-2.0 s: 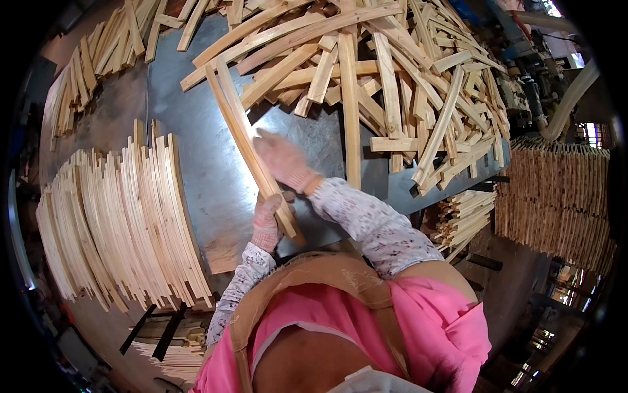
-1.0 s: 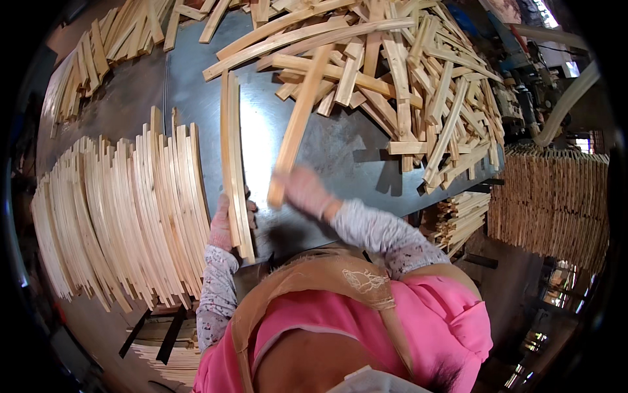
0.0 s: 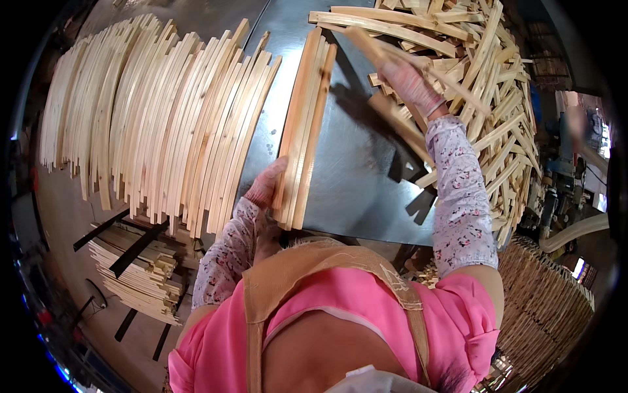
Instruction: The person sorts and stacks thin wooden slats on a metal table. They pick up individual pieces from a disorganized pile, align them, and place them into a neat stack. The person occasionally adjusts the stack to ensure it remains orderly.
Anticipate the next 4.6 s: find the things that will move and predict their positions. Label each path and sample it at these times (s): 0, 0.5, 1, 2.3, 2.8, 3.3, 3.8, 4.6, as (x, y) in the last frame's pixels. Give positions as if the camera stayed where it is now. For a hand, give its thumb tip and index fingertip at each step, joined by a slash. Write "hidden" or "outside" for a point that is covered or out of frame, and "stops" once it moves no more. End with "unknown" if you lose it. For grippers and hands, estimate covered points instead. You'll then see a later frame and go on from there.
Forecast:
small bunch of wooden slats: (304, 128) (298, 130) outside outside outside outside outside hidden
tan wooden slat: (394, 79) (325, 115) (336, 123) stops
pale wooden slat: hidden hidden (502, 107) (478, 78) (448, 76) (393, 69) (359, 55) (359, 55)
thin pale wooden slat: hidden hidden hidden hidden hidden hidden (461, 101) (437, 111)
left hand: (286, 158)/(302, 159) (287, 174)/(312, 177) (246, 44)/(241, 38) outside outside outside outside outside
right hand: (378, 63)/(377, 63) (343, 56)/(338, 61) (391, 87)/(405, 69) (390, 104)/(411, 86) (391, 106)/(414, 90) (389, 99)/(409, 86) (390, 98)/(402, 92) (400, 112)/(406, 106)

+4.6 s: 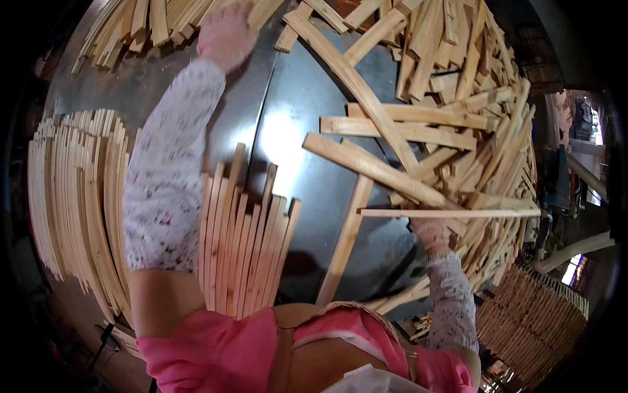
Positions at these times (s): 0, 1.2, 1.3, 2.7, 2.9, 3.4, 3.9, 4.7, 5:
thin pale wooden slat: (449, 212) (279, 272) (279, 269) hidden hidden hidden hidden hidden hidden
knotted pale wooden slat: hidden hidden hidden (205, 229) (295, 243) (497, 300) (453, 309) hidden hidden
light wooden slat: hidden hidden hidden hidden hidden hidden hidden (340, 310) (327, 312)
left hand: (254, 36)/(252, 13) (265, 303)/(239, 290) (264, 301)/(238, 288) (218, 294)/(205, 281) (303, 287)/(291, 260) (403, 300)/(413, 283) (398, 283)/(414, 268) (342, 316)/(337, 304) (334, 318)/(323, 307)
right hand: (413, 214)/(418, 204) (279, 173)/(285, 154) (276, 162)/(283, 146) (261, 252)/(247, 223) (297, 323)/(307, 276) (463, 309)/(470, 308) (438, 310)/(439, 310) (406, 312)/(407, 304) (391, 271)/(391, 255)

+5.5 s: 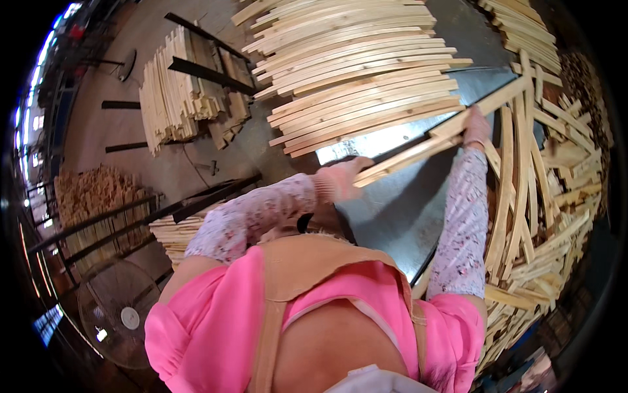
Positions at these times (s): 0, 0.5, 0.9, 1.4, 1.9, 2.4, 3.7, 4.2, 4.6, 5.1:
light wooden slat: (407, 157) (374, 137) (378, 137) hidden hidden hidden hidden hidden hidden hidden
light wooden slat: (410, 160) (378, 142) (382, 143) (386, 146) (389, 148) hidden hidden hidden hidden hidden
flat pale wooden slat: (481, 108) (537, 166) hidden hidden hidden hidden hidden hidden hidden hidden
pair of pale wooden slats: hidden hidden hidden outside outside outside (343, 8) (360, 23) (287, 19) (179, 75)
left hand: (359, 191)/(365, 167) (373, 141)/(392, 127) (357, 95)/(362, 73) (282, 31)/(278, 22) (267, 22)/(263, 2) (274, 26)/(272, 18) outside (324, 70)/(321, 50) (274, 49)/(285, 33) (180, 89)/(175, 95)
right hand: (465, 113)/(471, 110) (526, 164)/(533, 164) (347, 139)/(385, 149) (357, 147)/(384, 147) (360, 152)/(386, 151) (319, 45)/(343, 44) outside/(356, 7) (332, 62)/(330, 50) (349, 58)/(347, 60) (361, 59)/(368, 66)

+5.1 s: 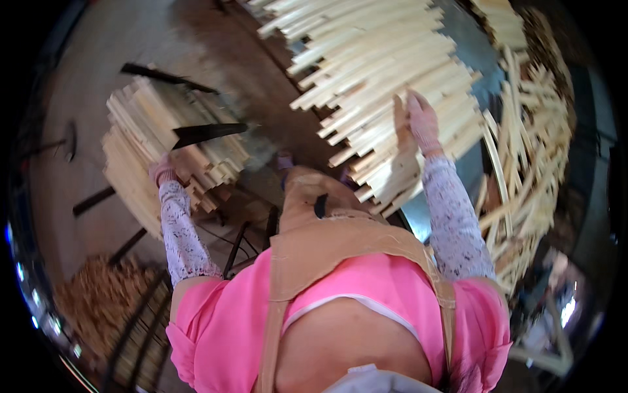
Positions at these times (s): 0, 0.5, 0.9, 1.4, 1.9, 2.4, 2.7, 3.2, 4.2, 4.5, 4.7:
whitish wooden slat: hidden hidden (379, 110) (450, 186) (463, 216) (454, 181) (454, 181) (454, 181) (454, 181) (454, 181) (449, 187)
brown-streaked wooden slat: hidden hidden hidden hidden hidden (430, 158) (512, 131) (438, 141) (429, 338) (412, 328) hidden
knotted wooden slat: hidden hidden hidden hidden hidden (413, 143) (495, 100) (412, 96) hidden hidden hidden
left hand: (167, 149)/(160, 157) (266, 186)/(262, 178) (326, 158)/(326, 159) (376, 218)/(374, 205) (366, 192)/(358, 192) (378, 198)/(393, 189) (471, 186)/(466, 134) (413, 146)/(409, 136) (435, 307)/(438, 300) (429, 305)/(433, 296) (428, 311)/(432, 301)
right hand: (410, 95)/(407, 95) (448, 154)/(456, 153) (417, 170)/(426, 166) (467, 190)/(471, 174) (467, 209)/(477, 207) (443, 157)/(451, 139) (538, 126)/(536, 110) (452, 130)/(449, 125) (415, 329)/(415, 329) (408, 324)/(404, 324) (411, 316)/(411, 318)

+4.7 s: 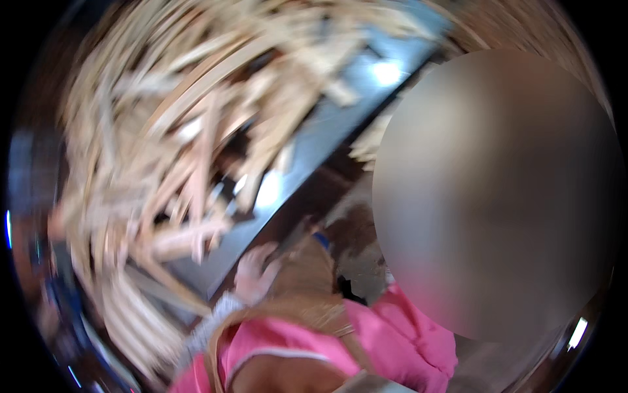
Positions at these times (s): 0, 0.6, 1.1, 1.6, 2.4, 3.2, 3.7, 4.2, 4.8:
whitish wooden slat: (150, 262) (167, 262) (150, 289) (137, 280) hidden hidden hidden hidden hidden
knotted wooden slat: hidden (139, 301) (139, 301) (128, 289) (121, 179) (448, 160) hidden hidden hidden
yellowish knotted wooden slat: hidden hidden hidden hidden (123, 267) (166, 248) (147, 310) (210, 374) (205, 372)
left hand: (280, 265)/(271, 247) (184, 265)/(171, 272) (158, 308)/(160, 302) (153, 302)/(152, 302) (132, 264)/(127, 257) (174, 250)/(178, 242) (162, 311)/(162, 300) (218, 368)/(222, 367) (197, 357)/(203, 369)
right hand: (430, 154)/(439, 149) (233, 266)/(228, 260) (166, 285)/(168, 273) (154, 289)/(156, 266) (177, 245)/(184, 230) (422, 173)/(429, 171) (334, 220)/(335, 211) (208, 300)/(204, 293) (191, 300)/(196, 289)

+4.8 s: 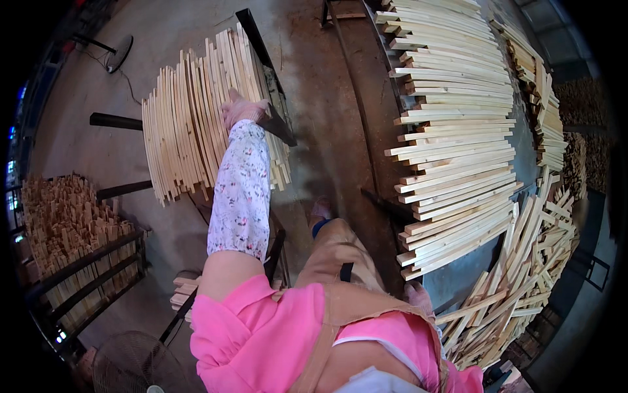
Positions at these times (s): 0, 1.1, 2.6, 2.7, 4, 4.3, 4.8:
wide bundle of aligned slats: (456, 201) (450, 197) (493, 218) (485, 224) (455, 209) (482, 143) (448, 39)
left hand: (265, 108)/(228, 93) (381, 171)/(375, 162) (522, 187)/(528, 171) (514, 187)/(521, 172) (460, 192)/(454, 151) (496, 114)/(491, 80) outside
right hand: (408, 286)/(407, 284) (460, 245)/(457, 248) (512, 266)/(517, 263) (506, 269)/(511, 266) (468, 253)/(472, 251) (505, 199)/(511, 198) (476, 70)/(489, 83)

